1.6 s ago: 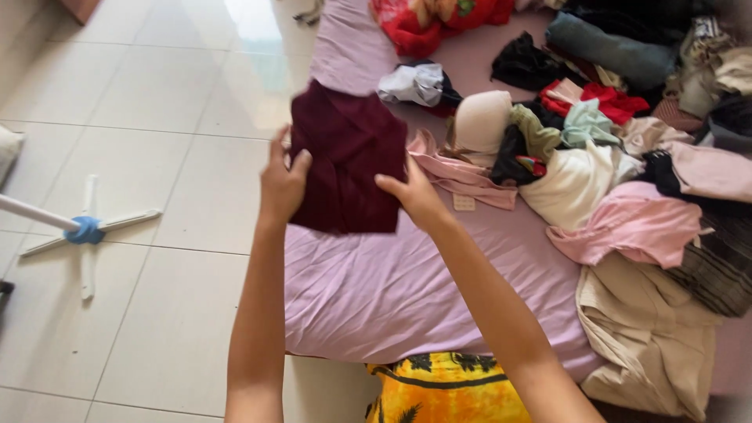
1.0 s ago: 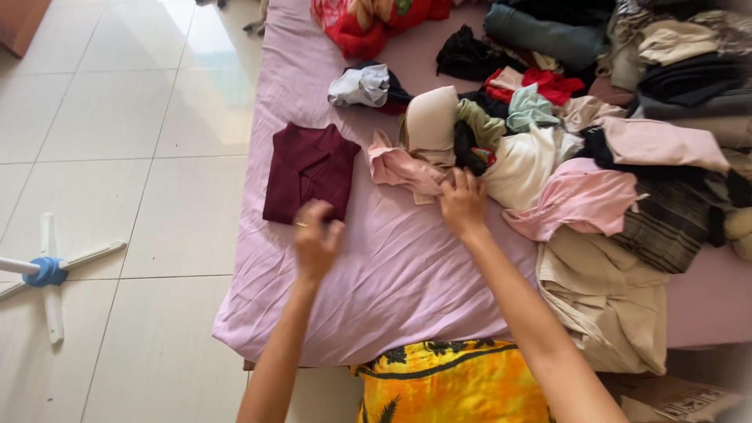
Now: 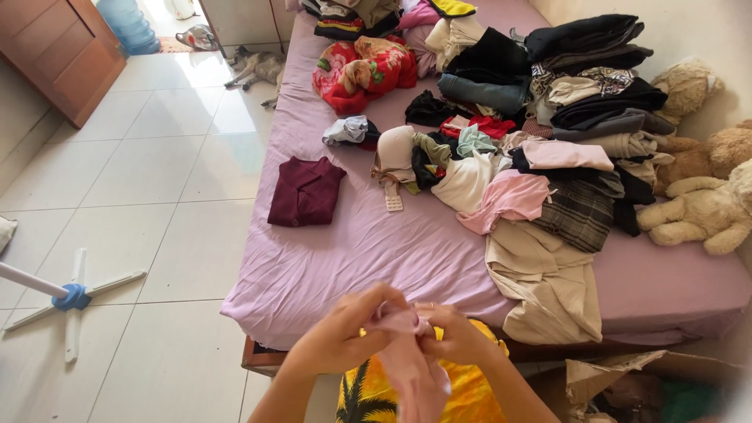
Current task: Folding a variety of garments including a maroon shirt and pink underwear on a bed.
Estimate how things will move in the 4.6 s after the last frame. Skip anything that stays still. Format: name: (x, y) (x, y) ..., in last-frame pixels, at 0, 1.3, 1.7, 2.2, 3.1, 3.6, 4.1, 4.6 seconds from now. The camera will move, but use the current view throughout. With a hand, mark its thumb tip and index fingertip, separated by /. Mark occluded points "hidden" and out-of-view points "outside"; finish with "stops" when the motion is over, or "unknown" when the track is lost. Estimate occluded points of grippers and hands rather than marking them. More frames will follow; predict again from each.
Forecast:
pale pink underwear: (411, 358) (353, 332) (397, 288) (398, 248) (398, 227) (401, 225) (425, 207) (410, 221)
left hand: (388, 327)/(400, 306) (327, 323)/(321, 305) (312, 301)/(301, 283) (352, 220)/(349, 212) (382, 282)/(378, 280) (379, 219)/(364, 213) (389, 211)/(384, 208) (389, 228)/(376, 234)
right hand: (421, 342)/(411, 327) (416, 340)/(410, 329) (502, 284)/(494, 280) (448, 218)/(446, 219) (424, 285)/(417, 276) (407, 223)/(414, 212) (395, 218)/(395, 214) (406, 235)/(411, 219)

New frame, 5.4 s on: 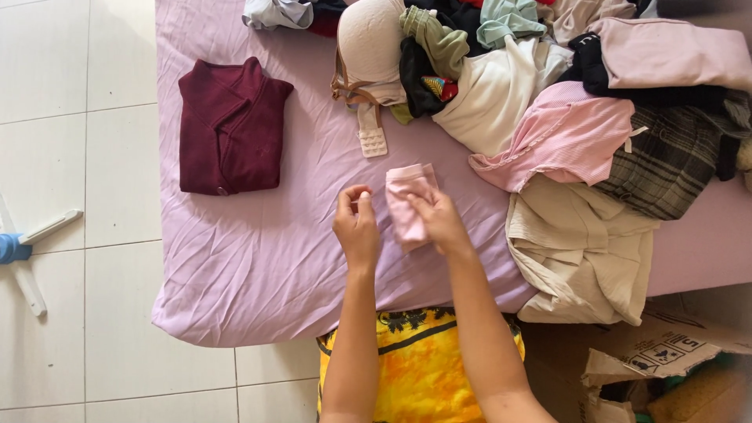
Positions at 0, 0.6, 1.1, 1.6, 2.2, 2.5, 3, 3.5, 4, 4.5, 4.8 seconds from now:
pale pink underwear: (411, 204) (423, 200) (423, 196) (419, 199) (418, 209) (412, 209) (313, 235) (222, 271) stops
pink underwear with bow: (560, 139) (560, 139) (560, 139) (560, 139) (560, 139) (560, 139) (560, 139) (555, 144) (548, 190) outside outside
left hand: (369, 194)/(374, 190) (422, 218)/(390, 199) (409, 227)/(409, 223) (404, 186)/(390, 185) (398, 184)/(398, 182) (399, 187)/(401, 187) (296, 220)/(292, 212) (218, 255)/(191, 245) (348, 280)/(348, 258) (407, 372)/(418, 344) outside
right hand: (410, 196)/(406, 187) (437, 183)/(442, 176) (436, 183)/(438, 175) (427, 179)/(453, 168) (429, 180)/(425, 180) (423, 179)/(426, 167) (427, 179)/(436, 162) (481, 181)/(485, 181) (476, 227)/(476, 212) outside/(462, 381) (429, 406)/(439, 378)

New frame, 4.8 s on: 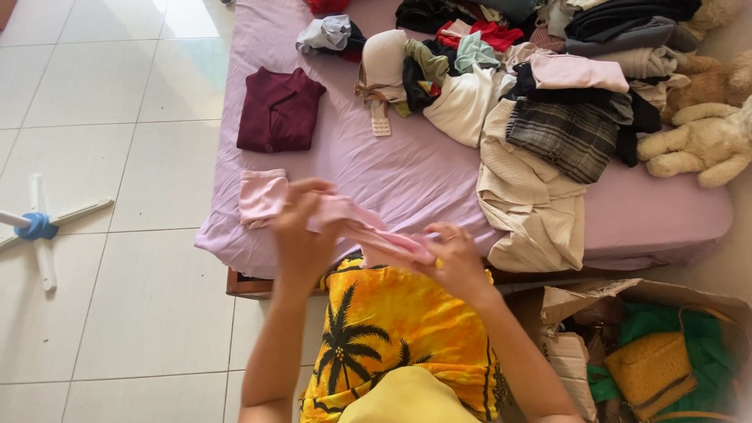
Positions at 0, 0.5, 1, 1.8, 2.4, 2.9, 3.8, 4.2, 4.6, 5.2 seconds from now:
pink underwear with bow: (367, 231) (401, 229) (409, 212) (428, 229) (397, 183) (398, 173) (402, 170) (400, 155) (401, 159) (421, 150)
left hand: (339, 206)/(333, 199) (297, 226)/(308, 219) (306, 235)/(321, 230) (299, 227)/(297, 201) (337, 157)/(335, 147) (347, 174)/(344, 170) (379, 239)/(383, 227) (389, 199)/(390, 195) (374, 147)/(358, 133) (391, 146)/(392, 145)
right hand: (414, 264)/(422, 250) (495, 210)/(499, 200) (508, 191)/(516, 178) (554, 213)/(545, 206) (452, 148)/(454, 144) (452, 171)/(452, 168) (419, 237)/(420, 222) (422, 199)/(421, 195) (408, 154)/(416, 140) (401, 152)/(399, 152)

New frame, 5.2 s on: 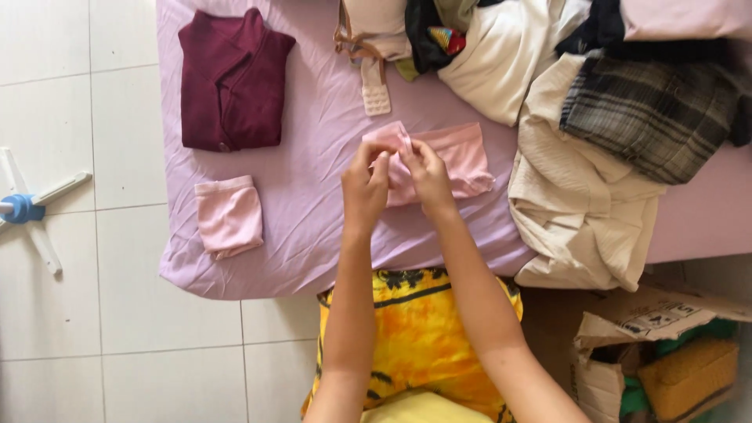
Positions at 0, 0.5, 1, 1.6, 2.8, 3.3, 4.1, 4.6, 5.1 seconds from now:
pink underwear with bow: (429, 163) (430, 165) (438, 167) (450, 162) (295, 205) (307, 213) (230, 233) (237, 225) (222, 218)
left hand: (386, 156)/(388, 151) (395, 158)/(380, 157) (389, 158)/(395, 158) (434, 167)/(427, 167) (289, 242)/(286, 229) (298, 204)/(272, 196) (223, 241)/(184, 208) (230, 231)/(191, 202) (282, 225)/(238, 196)
right hand: (402, 152)/(399, 144) (423, 162)/(437, 140) (440, 152)/(440, 148) (462, 142)/(468, 139) (320, 233)/(316, 215) (332, 223)/(328, 207) (334, 225)/(329, 205) (335, 221)/(329, 203) (381, 166)/(380, 148)

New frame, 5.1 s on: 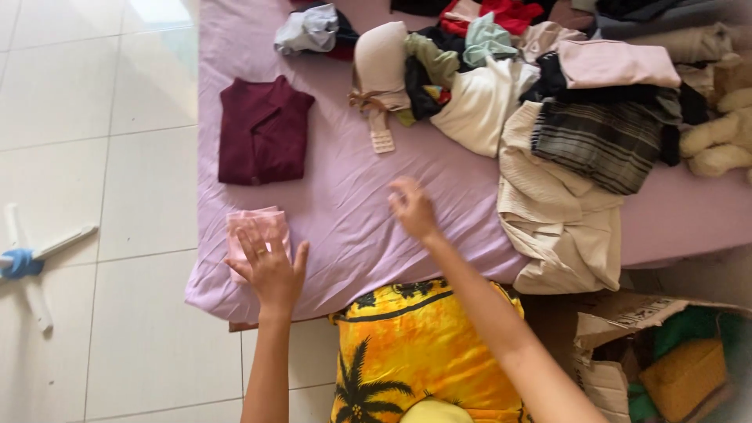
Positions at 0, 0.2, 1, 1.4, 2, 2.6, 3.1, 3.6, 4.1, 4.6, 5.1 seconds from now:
pink underwear with bow: (257, 239) (261, 259) stops
cream long-sleeved top: (481, 106) (470, 94) (412, 300) (458, 322) (600, 349) (452, 350) (481, 390) outside (458, 305) (437, 281) (439, 300)
left hand: (309, 245)/(274, 219) (346, 249)/(325, 222) (393, 279)/(400, 278) (398, 322)/(387, 314) (344, 262)/(309, 253) (443, 352)/(447, 332) (428, 396)/(439, 360) (305, 362)/(300, 349) (337, 254)/(331, 232) (350, 235)/(347, 220) (338, 260)/(329, 253)
right hand: (392, 198)/(391, 185) (460, 146)/(464, 124) (418, 319)/(422, 260) (540, 260)/(529, 248) outside (449, 363)/(431, 310) (522, 357)/(552, 341) outside (593, 269)/(591, 201) (487, 214)/(482, 197) (504, 226)/(498, 211)

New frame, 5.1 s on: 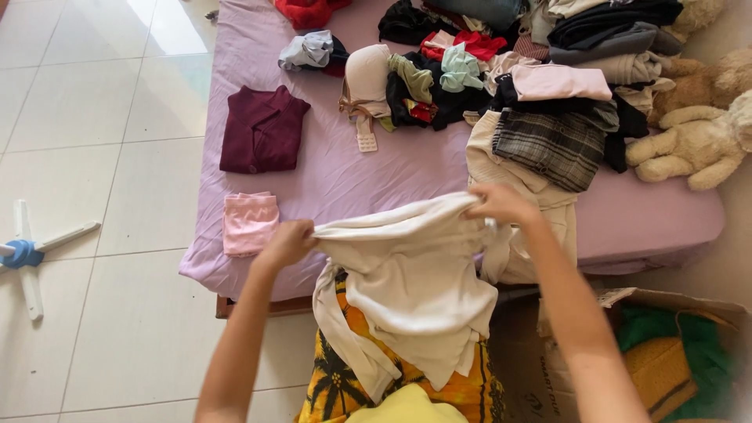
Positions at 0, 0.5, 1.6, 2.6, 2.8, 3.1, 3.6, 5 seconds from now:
cream long-sleeved top: (409, 280) (407, 278) (401, 364) (342, 345) (385, 284) (399, 273) (341, 195) (265, 179)
left hand: (320, 243)/(313, 238) (223, 300)/(235, 287) (463, 399)/(426, 371) (295, 254)/(273, 247) (321, 257)/(298, 241) (361, 285)/(359, 214) (315, 141)/(315, 81) (318, 159)/(262, 142)
right hand: (467, 215)/(464, 204) (592, 162)/(602, 149) outside/(477, 383) (383, 334)/(394, 285) (464, 225)/(461, 206) (444, 163)/(439, 123) (396, 229)/(405, 186) (339, 276)/(360, 229)

